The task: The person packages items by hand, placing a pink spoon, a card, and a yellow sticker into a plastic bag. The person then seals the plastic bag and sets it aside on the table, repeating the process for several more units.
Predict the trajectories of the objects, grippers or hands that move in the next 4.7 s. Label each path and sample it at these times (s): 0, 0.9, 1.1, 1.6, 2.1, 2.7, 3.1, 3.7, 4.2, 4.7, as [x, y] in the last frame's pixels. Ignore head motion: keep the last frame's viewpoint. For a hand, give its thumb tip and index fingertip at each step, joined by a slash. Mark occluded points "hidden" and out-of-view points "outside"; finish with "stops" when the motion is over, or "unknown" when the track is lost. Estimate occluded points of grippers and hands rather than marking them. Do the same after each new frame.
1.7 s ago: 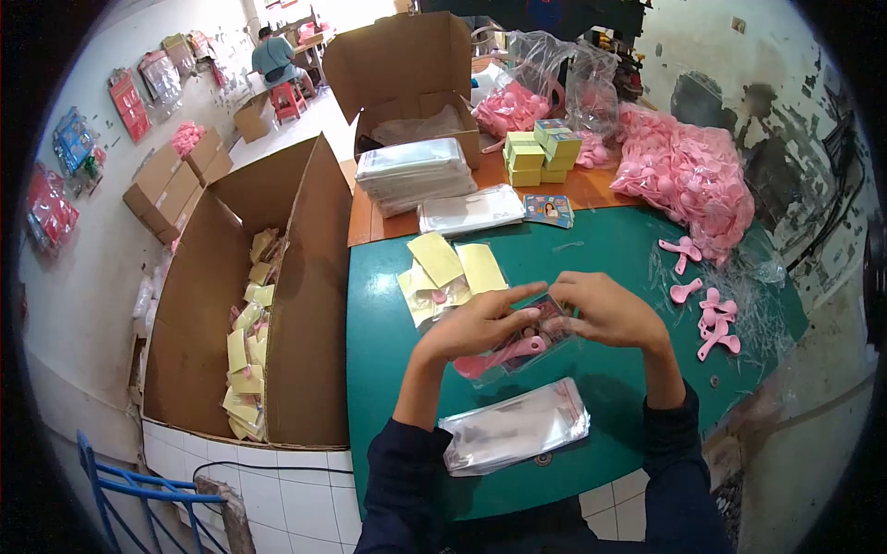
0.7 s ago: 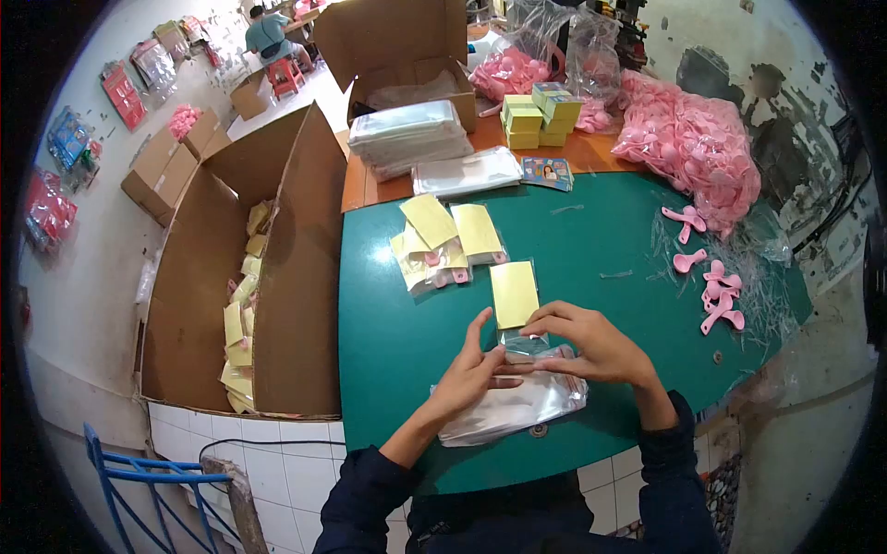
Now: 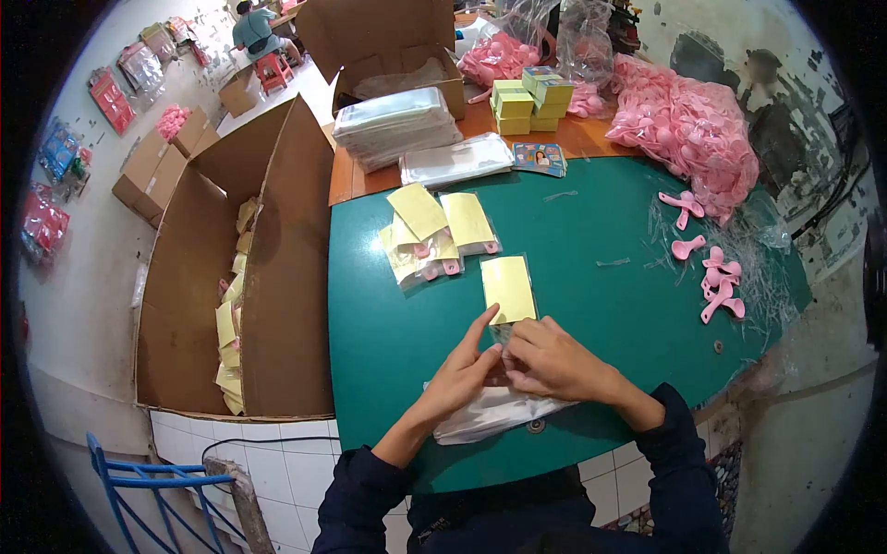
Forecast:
clear packet with pink spoon and yellow-backed card: [509, 299] [507, 299] [509, 298] [506, 306] [504, 305] [442, 223] stops
pink plastic spoon: [686, 247] [686, 247] [686, 247] [686, 247] [686, 247] [690, 247] [684, 238] [687, 234] [683, 231] [565, 207]
left hand: [499, 347]/[495, 309] [490, 339]/[511, 328] [494, 341]/[493, 319] [499, 339]/[484, 337] [497, 334]/[488, 313] [528, 368]/[526, 342] [531, 361]/[526, 342] [520, 354]/[526, 329] [521, 353]/[512, 343] [516, 345]/[503, 344]
right hand: [512, 379]/[515, 364] [529, 348]/[533, 320] [536, 337]/[541, 325] [527, 333]/[538, 327] [527, 332]/[530, 310] [704, 253]/[703, 241] [699, 258]/[702, 246] [739, 227]/[738, 223] [689, 236]/[695, 229] [568, 215]/[568, 195]

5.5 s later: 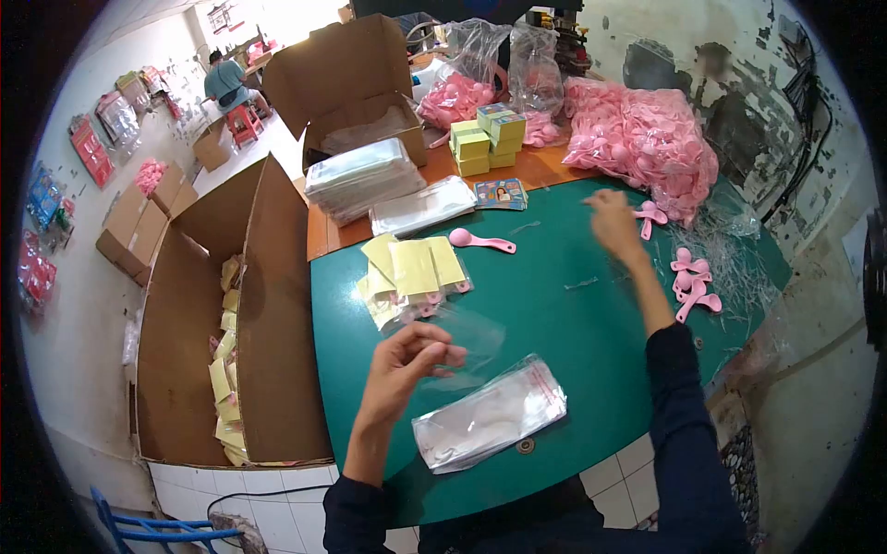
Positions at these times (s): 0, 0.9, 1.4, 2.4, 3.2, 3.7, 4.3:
pink plastic spoon: [646, 213] [523, 260] [510, 283] [426, 304] [450, 331] [494, 351] [503, 356]
clear plastic bag: [455, 346] [485, 324] [495, 328] [424, 284] [459, 319] [502, 332] [514, 356]
picture card with yellow back: hidden [497, 190] [497, 190] [506, 190] [509, 264] [511, 325] [501, 349]
left hand: [443, 347]/[449, 342] [485, 297]/[484, 282] [485, 292]/[502, 298] [395, 257]/[421, 262] [453, 282]/[471, 290] [498, 328]/[486, 285] [472, 404]/[446, 361]
right hand: [591, 216]/[584, 198] [541, 231]/[541, 221] [525, 254]/[538, 230] [522, 188]/[529, 182] [547, 259]/[547, 251] [518, 323]/[520, 314] [549, 372]/[541, 350]

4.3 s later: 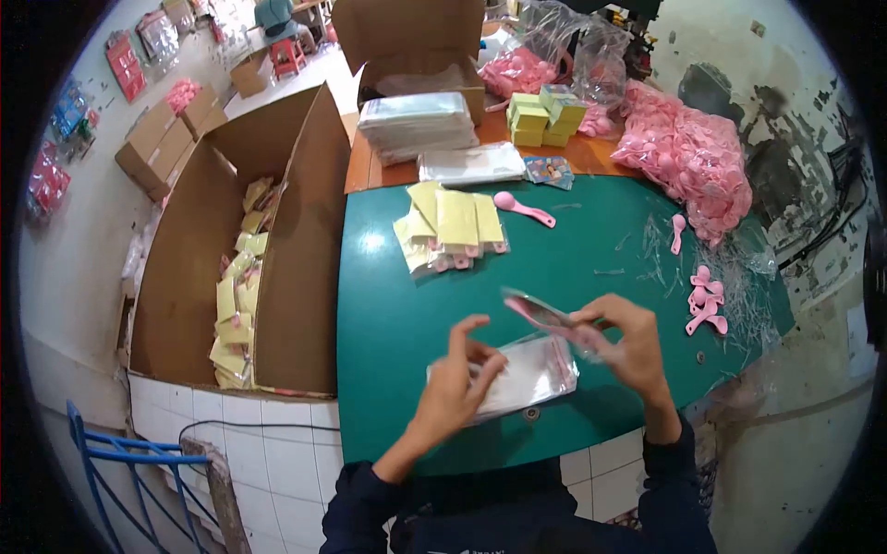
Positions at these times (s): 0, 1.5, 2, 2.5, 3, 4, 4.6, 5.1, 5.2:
pink plastic spoon: [538, 319] hidden [510, 363] [529, 344] [531, 380] [526, 397] [528, 399] hidden hidden
clear plastic bag: [550, 320] [497, 353] [498, 353] [513, 342] [510, 356] [507, 367] [508, 370] [434, 219] [434, 219]
picture card with yellow back: [541, 310] [499, 331] [498, 325] [507, 314] [509, 345] [507, 360] [507, 365] [434, 213] [434, 213]
left hand: [501, 359]/[483, 312] [473, 410]/[463, 370] [480, 376]/[465, 344] [492, 377]/[508, 372] [508, 402]/[500, 392] [494, 401]/[487, 394] [498, 405]/[488, 375] [510, 315]/[502, 294] [527, 342]/[525, 323]
right hand: [579, 342]/[577, 320] [500, 424]/[503, 405] [566, 413]/[568, 398] [557, 375]/[568, 320] [539, 389]/[543, 380] [538, 389]/[542, 382] [542, 392]/[538, 371] [534, 217]/[536, 200] [533, 224]/[536, 210]

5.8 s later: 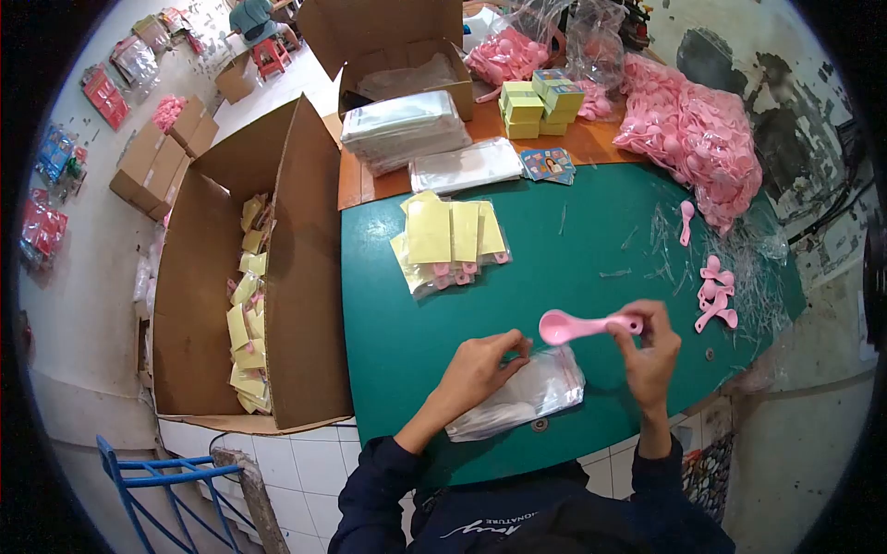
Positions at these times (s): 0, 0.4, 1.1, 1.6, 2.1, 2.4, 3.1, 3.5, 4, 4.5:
pink plastic spoon: [588, 327] [581, 352] [524, 385] [493, 373] [484, 379] [491, 374] [525, 408] [524, 404] [533, 391] [528, 397]
clear plastic bag: [527, 384] [526, 389] [527, 373] [501, 363] [492, 365] [494, 364] [531, 402] [527, 393] [515, 371] [500, 368]
picture card with yellow back: [549, 165] [549, 165] [549, 165] [550, 163] [561, 169] [548, 312] [553, 382] [532, 385] [506, 349] [500, 346]
left hand: [524, 362]/[519, 350] [524, 364]/[516, 347] [532, 340]/[551, 353] [493, 326]/[520, 331] [488, 322]/[512, 326] [493, 318]/[513, 323] [545, 370]/[548, 327] [503, 411]/[502, 344] [485, 412]/[471, 371] [475, 418]/[464, 384]
right hand: [613, 322]/[623, 313] [614, 342]/[627, 329] [571, 346]/[574, 323] [563, 161]/[572, 154] [583, 167]/[586, 160] [584, 297]/[583, 289] [570, 384]/[567, 365] [574, 382]/[578, 369] [542, 402]/[544, 377] [501, 435]/[501, 418]

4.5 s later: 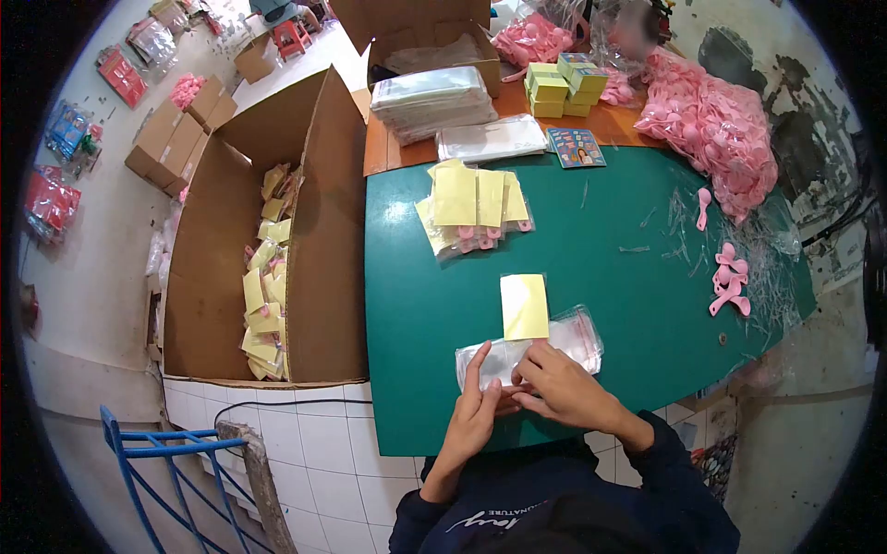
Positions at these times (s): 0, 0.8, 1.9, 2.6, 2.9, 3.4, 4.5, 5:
pink plastic spoon: [551, 356] [542, 368] [556, 400] [552, 411] [554, 411] hidden hidden hidden
pink plastic spoon: [703, 208] [703, 208] [703, 208] [703, 208] [703, 208] [710, 203] [613, 340] [623, 307]
clear plastic bag: [523, 327] [522, 351] [534, 374] [525, 379] [526, 381] [463, 215] stops
picture card with yellow back: [524, 306] [522, 328] [533, 361] [523, 373] [525, 374] [463, 209] stops
left hand: [495, 380]/[484, 347] [514, 386]/[528, 375] [530, 421]/[522, 411] [518, 415]/[511, 416] [523, 418]/[516, 388] [509, 336]/[505, 292] [551, 333]/[543, 322] [540, 326]/[532, 322]
right hand: [520, 399]/[521, 380] [724, 274]/[724, 266] [562, 413]/[566, 405] [557, 400]/[559, 392] [566, 397]/[563, 374] [701, 222]/[709, 220] [646, 320]/[651, 310] [662, 303]/[668, 295]

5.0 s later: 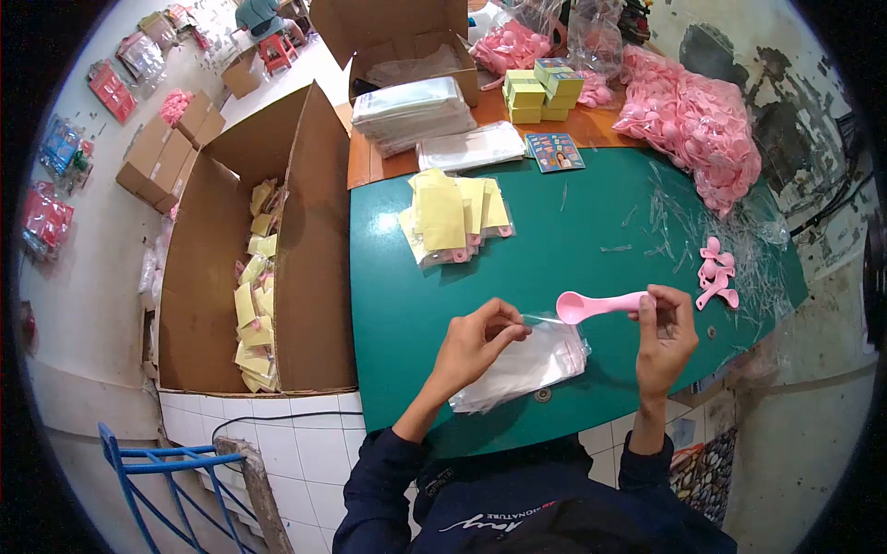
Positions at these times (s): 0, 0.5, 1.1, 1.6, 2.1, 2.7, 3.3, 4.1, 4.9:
pink plastic spoon: [600, 305] [575, 318] [556, 335] [564, 331] [554, 343] [539, 364] [484, 334] [475, 356] [502, 406]
clear plastic bag: [524, 355] [520, 361] [517, 356] [514, 368] [514, 371] [516, 371] [474, 347] [468, 369] [513, 393]
picture card with yellow back: [556, 151] [556, 151] [556, 151] [556, 151] [556, 151] [556, 151] [552, 148] [534, 275] [542, 380]
left hand: [521, 328]/[513, 324] [511, 336]/[508, 329] [510, 336]/[508, 330] [513, 349]/[513, 326] [521, 354]/[528, 333] [515, 333]/[531, 321] [466, 305]/[490, 299] [471, 311]/[494, 309] [521, 376]/[525, 329]
right hand: [642, 299]/[647, 290] [613, 309]/[619, 301] [583, 324]/[588, 314] [613, 310]/[617, 297] [590, 317]/[597, 301] [566, 327]/[570, 310] [553, 150]/[569, 147] [568, 263]/[561, 239] [560, 369]/[542, 354]

